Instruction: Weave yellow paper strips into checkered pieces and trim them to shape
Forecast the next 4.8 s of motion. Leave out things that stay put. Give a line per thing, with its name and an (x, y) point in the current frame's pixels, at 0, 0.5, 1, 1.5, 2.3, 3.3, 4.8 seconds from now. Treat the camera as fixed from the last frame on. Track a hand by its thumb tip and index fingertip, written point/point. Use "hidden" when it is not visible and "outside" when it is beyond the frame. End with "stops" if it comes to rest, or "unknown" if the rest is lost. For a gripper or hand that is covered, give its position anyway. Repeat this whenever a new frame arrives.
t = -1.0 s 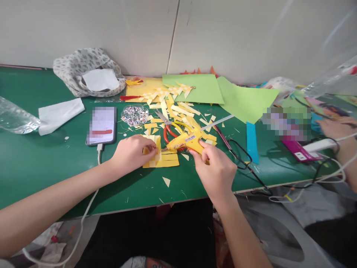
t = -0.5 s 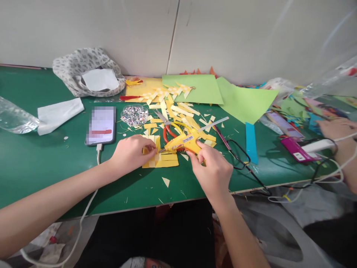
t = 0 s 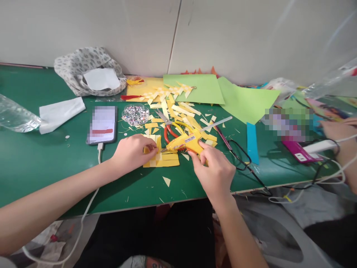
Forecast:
yellow hot glue gun: (191, 143) (212, 139) (211, 140) (213, 139) (211, 134) (218, 131) (203, 135)
left hand: (155, 149)/(154, 150) (160, 157)/(162, 154) (161, 158)/(161, 154) (161, 159)/(162, 154) (162, 152)/(155, 148) (146, 165)/(143, 151) (156, 148)/(148, 147)
right hand: (195, 152)/(202, 165) (212, 150)/(226, 166) (210, 151)/(225, 168) (212, 151)/(227, 169) (210, 146)/(226, 167) (214, 145)/(231, 162) (202, 146)/(215, 160)

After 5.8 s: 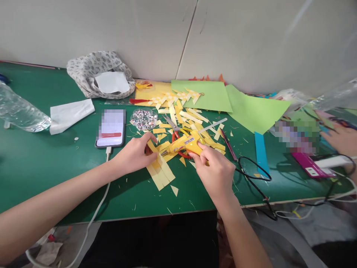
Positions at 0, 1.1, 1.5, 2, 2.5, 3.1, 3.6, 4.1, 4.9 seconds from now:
yellow hot glue gun: (190, 144) (186, 141) (189, 139) (216, 133) (217, 135) (225, 138) (199, 151) (194, 152) (191, 151)
left hand: (154, 153)/(156, 144) (154, 154)/(156, 145) (154, 153)/(156, 144) (157, 151)/(157, 141) (162, 151)/(159, 142) (171, 169)/(160, 156) (159, 148)/(160, 148) (157, 147)/(160, 146) (156, 147)/(160, 146)
right hand: (194, 152)/(198, 160) (192, 150)/(199, 166) (192, 150)/(200, 166) (215, 146)/(226, 164) (215, 149)/(227, 167) (222, 151)/(234, 172) (204, 162)/(214, 181) (200, 162)/(203, 174) (197, 161)/(201, 173)

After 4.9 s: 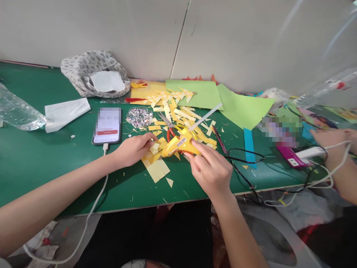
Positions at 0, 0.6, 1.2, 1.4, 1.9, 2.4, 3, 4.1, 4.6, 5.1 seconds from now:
yellow hot glue gun: (184, 144) (194, 144) (196, 147) stops
left hand: (152, 142)/(156, 142) (154, 144)/(156, 142) (150, 154)/(157, 143) (150, 157)/(158, 143) (149, 157)/(157, 143) (158, 150)/(157, 144) (160, 154)/(157, 144) (162, 156)/(157, 144) (158, 175)/(157, 146) (147, 171)/(154, 147)
right hand: (189, 153)/(193, 163) (200, 154)/(210, 168) (169, 179)/(165, 175) (170, 179)/(165, 175) (170, 179)/(164, 177) (171, 180)/(165, 177) (171, 180)/(164, 177) (171, 180)/(165, 175) (195, 164)/(206, 160) (197, 157)/(209, 151)

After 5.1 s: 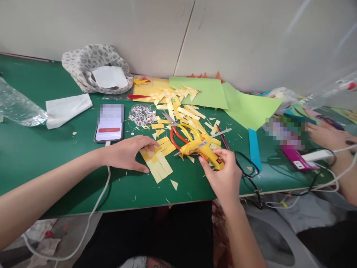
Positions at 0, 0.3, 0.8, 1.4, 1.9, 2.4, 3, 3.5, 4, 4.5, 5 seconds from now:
yellow hot glue gun: (202, 147) (197, 145) (182, 152) (181, 151) (182, 152) (181, 150) (182, 152) (199, 147) (200, 147) (200, 147) (214, 137)
left hand: (150, 171)/(158, 146) (151, 161)/(159, 145) (149, 156)/(159, 144) (149, 159)/(158, 144) (149, 159)/(159, 144) (149, 159)/(159, 144) (151, 154)/(159, 143) (151, 160)/(159, 142) (153, 162)/(159, 143) (155, 151)/(151, 139) (154, 152)/(147, 144)
right hand: (202, 158)/(214, 152) (196, 161)/(211, 157) (189, 163)/(194, 171) (188, 163)/(193, 172) (187, 164)/(193, 173) (187, 164)/(192, 172) (187, 165)/(192, 174) (192, 167)/(201, 167) (154, 197)/(156, 198) (198, 160)/(208, 157) (212, 147)/(223, 150)

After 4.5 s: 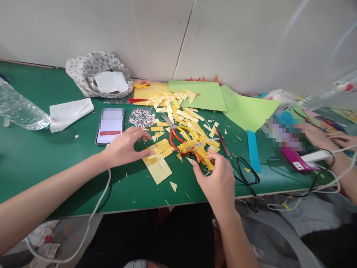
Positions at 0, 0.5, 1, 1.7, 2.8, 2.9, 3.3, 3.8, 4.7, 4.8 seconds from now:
yellow hot glue gun: (198, 149) (211, 139) (210, 129) (213, 133) stops
woven yellow checkered paper piece: (157, 159) (156, 159) (158, 159) (160, 137) (156, 119) (156, 119) (157, 120) (160, 121) (167, 125) (171, 124)
scissors with red and yellow handles: (175, 131) (175, 131) (175, 131) (178, 131) (189, 152) (188, 152) (189, 152) (190, 152) (194, 155) (194, 155)
left hand: (154, 153)/(151, 142) (153, 154)/(146, 146) (154, 156)/(148, 151) (158, 146)/(156, 135) (168, 128)/(166, 121) (168, 128)/(166, 121) (169, 130)/(167, 121) (172, 135)/(169, 128) (173, 141)/(169, 131) (173, 140)/(169, 131)
right hand: (196, 162)/(206, 159) (209, 149)/(220, 151) (208, 132)/(211, 132) (188, 143)/(186, 133) (182, 156)/(194, 155) (181, 155)/(195, 154) (181, 156)/(196, 156) (184, 156)/(198, 152) (187, 160)/(201, 149) (188, 161)/(201, 151)

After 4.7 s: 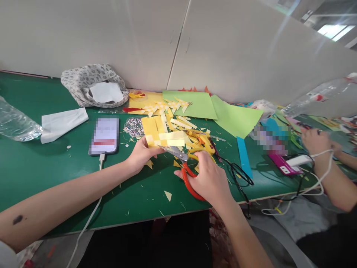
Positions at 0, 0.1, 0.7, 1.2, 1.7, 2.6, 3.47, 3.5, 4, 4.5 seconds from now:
woven yellow checkered paper piece: (160, 134) (164, 133) (168, 134) (170, 138) (170, 136) (172, 135) (173, 136) (173, 136) (166, 135) (164, 128)
scissors with red and yellow handles: (187, 162) (187, 163) (186, 164) (187, 166) (185, 164) (187, 169) (187, 168) (187, 168) (208, 189) (224, 196)
left hand: (166, 150)/(163, 140) (166, 148)/(162, 140) (170, 154)/(165, 136) (171, 157)/(168, 141) (170, 155)/(167, 144) (170, 151)/(167, 138) (170, 153)/(167, 140) (170, 152)/(167, 140) (159, 136)/(157, 137) (161, 138)/(160, 134)
right hand: (181, 168)/(193, 157) (182, 168)/(194, 158) (180, 169)/(193, 159) (180, 173)/(193, 161) (177, 171)/(191, 160) (182, 175)/(190, 163) (180, 174)/(192, 162) (181, 174)/(192, 162) (198, 198)/(202, 183) (237, 207)/(207, 195)

